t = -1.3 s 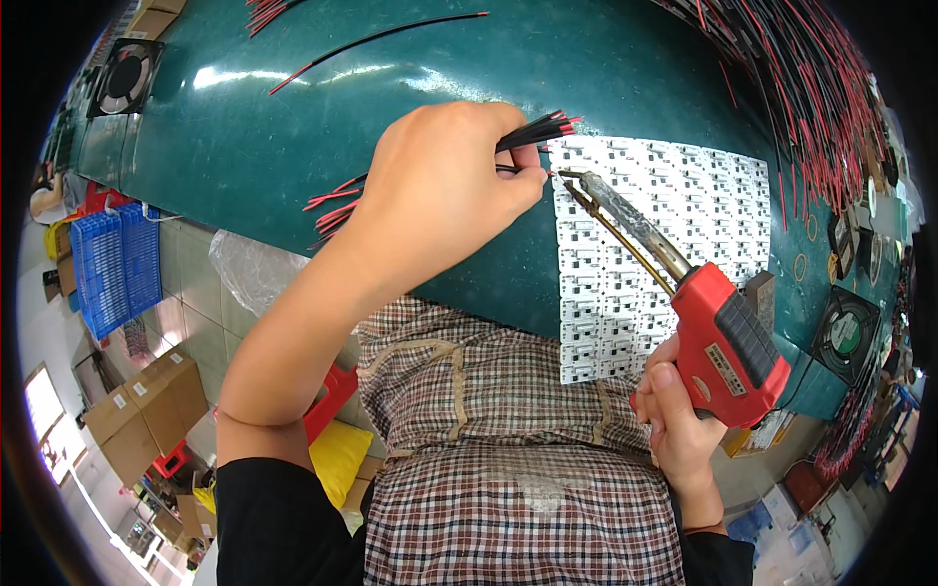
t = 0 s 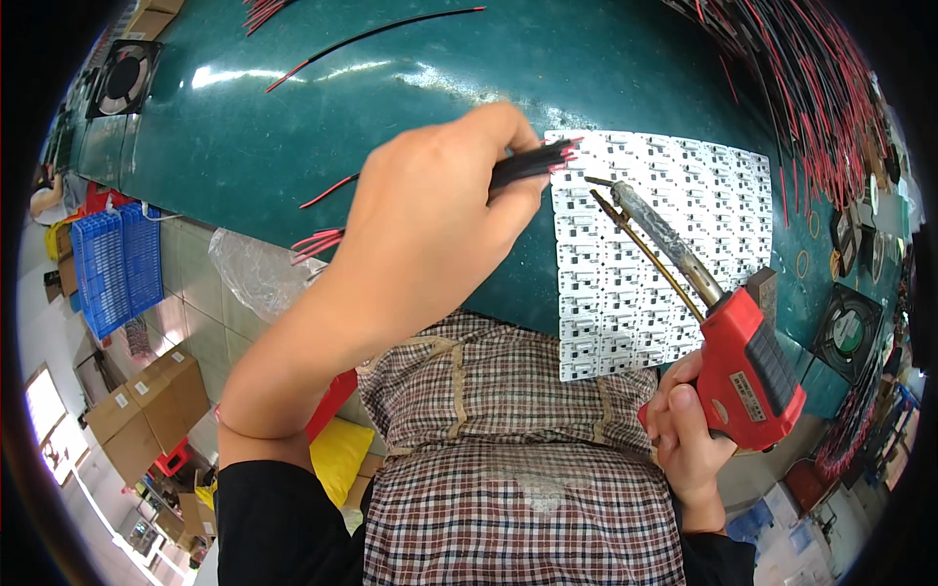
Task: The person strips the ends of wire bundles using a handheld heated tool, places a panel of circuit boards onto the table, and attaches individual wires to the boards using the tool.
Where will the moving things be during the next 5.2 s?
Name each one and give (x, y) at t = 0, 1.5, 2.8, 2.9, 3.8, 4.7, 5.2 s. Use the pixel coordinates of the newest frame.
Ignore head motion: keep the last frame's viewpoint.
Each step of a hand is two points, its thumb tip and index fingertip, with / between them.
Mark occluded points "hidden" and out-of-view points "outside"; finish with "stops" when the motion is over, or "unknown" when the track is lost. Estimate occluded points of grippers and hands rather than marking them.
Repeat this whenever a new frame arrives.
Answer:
red soldering gun: (742, 359) (716, 359) (723, 383) (720, 380) (716, 381) (737, 386) (717, 401)
small bundle of black and red wires: (528, 163) (534, 157) (529, 215) (530, 213) (535, 190) (531, 167) (538, 242)
left hand: (533, 162)/(522, 151) (525, 188)/(507, 180) (533, 223)/(516, 216) (536, 223)/(517, 210) (536, 213)/(518, 197) (533, 184)/(522, 178) (542, 251)/(521, 241)
right hand: (670, 390)/(673, 369) (648, 390)/(649, 389) (654, 410)/(664, 376) (650, 407)/(662, 373) (654, 406)/(653, 401) (671, 411)/(675, 395) (650, 431)/(661, 402)

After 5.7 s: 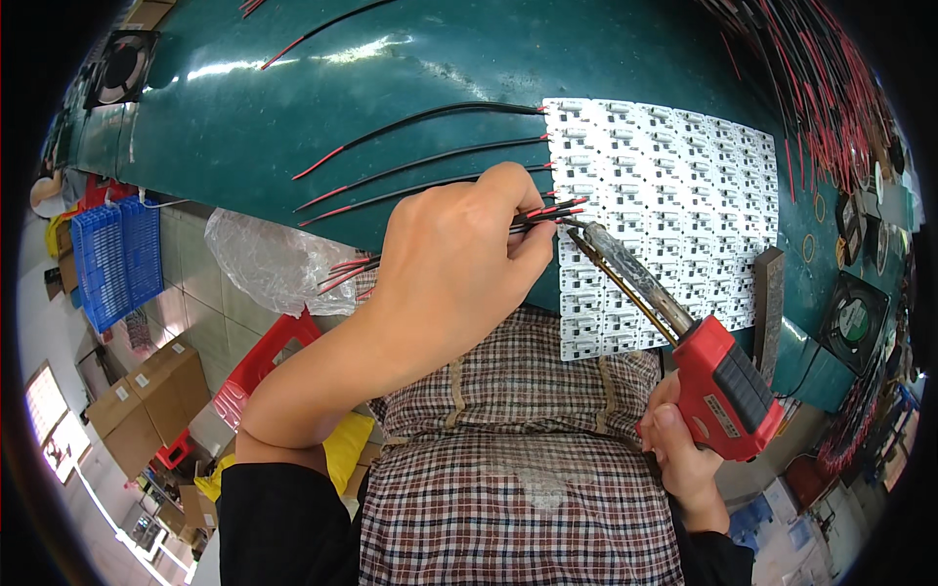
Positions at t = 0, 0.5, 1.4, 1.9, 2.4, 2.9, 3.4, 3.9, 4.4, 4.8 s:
red soldering gun: (718, 379) (721, 385) (738, 388) (734, 404) (717, 395) (720, 400) (729, 402) (734, 405) (713, 414) (710, 411)
small bundle of black and red wires: (539, 215) (535, 197) (537, 182) (525, 258) (526, 258) (528, 252) (528, 246) (522, 251) (528, 283) (530, 282)
left hand: (542, 225)/(520, 214) (536, 228)/(524, 215) (534, 187)/(528, 191) (518, 258)/(516, 239) (533, 256)/(519, 246) (536, 255)/(524, 243) (538, 252)/(525, 245) (542, 263)/(519, 250) (542, 280)/(525, 279) (542, 276)/(523, 278)
right hand: (651, 409)/(657, 403) (656, 413)/(660, 408) (673, 411)/(677, 403) (663, 432)/(672, 412) (652, 423)/(661, 412) (654, 426)/(662, 417) (665, 425)/(671, 420) (672, 429)/(678, 414) (649, 438)/(655, 428) (651, 431)/(658, 435)

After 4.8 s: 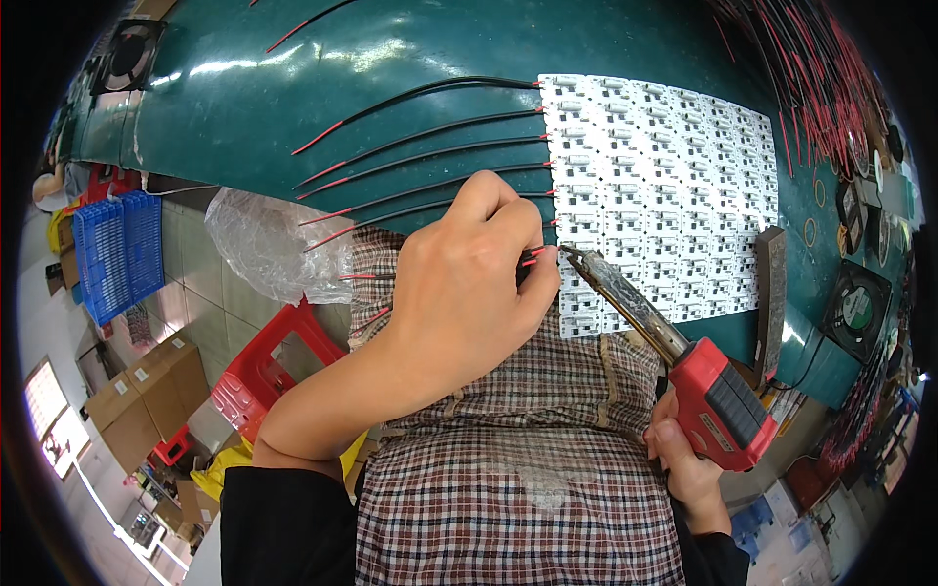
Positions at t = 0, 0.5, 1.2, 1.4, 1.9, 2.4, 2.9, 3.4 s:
red soldering gun: (715, 397) (717, 402) (732, 401) (740, 400) (746, 396) (737, 394) (741, 404) (712, 406)
small bundle of black and red wires: (528, 259) (531, 248) (534, 244) (524, 235) (529, 181) (534, 113) (523, 230) (531, 251)
left hand: (540, 254)/(521, 255) (536, 252)/(518, 247) (537, 257)/(517, 249) (542, 230)/(521, 242) (260, 40)/(389, 110) (552, 114)/(566, 114) (545, 235)/(531, 232) (538, 269)/(516, 262)
right hand: (655, 418)/(662, 424) (659, 423)/(663, 421) (666, 426)/(673, 408) (673, 423)/(681, 395) (682, 418)/(686, 390) (677, 415)/(684, 389) (676, 423)/(685, 395) (653, 430)/(661, 408)

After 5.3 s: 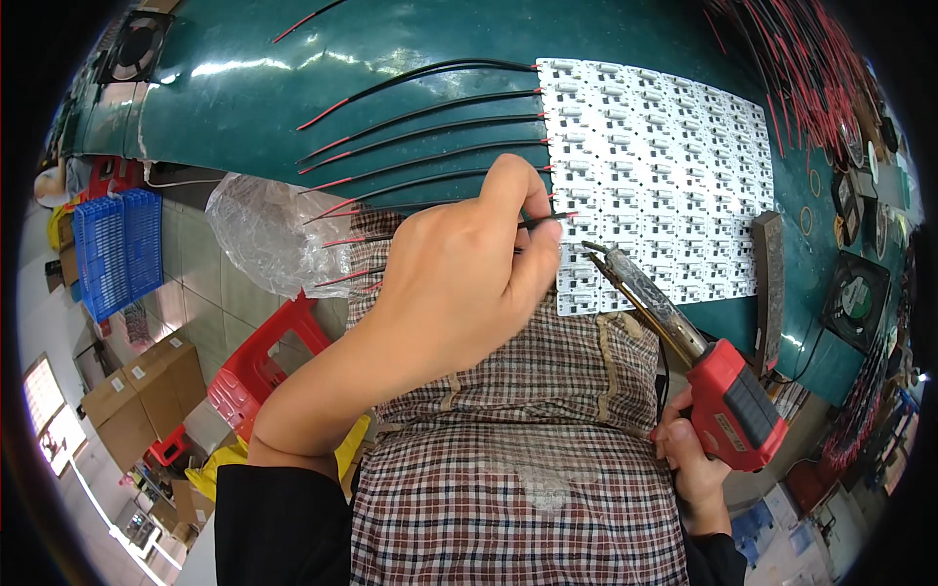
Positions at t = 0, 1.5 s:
small bundle of black and red wires: (538, 221) (528, 276)
left hand: (539, 248)/(527, 227) (536, 275)/(526, 272)
right hand: (666, 421)/(674, 397) (653, 442)/(658, 422)

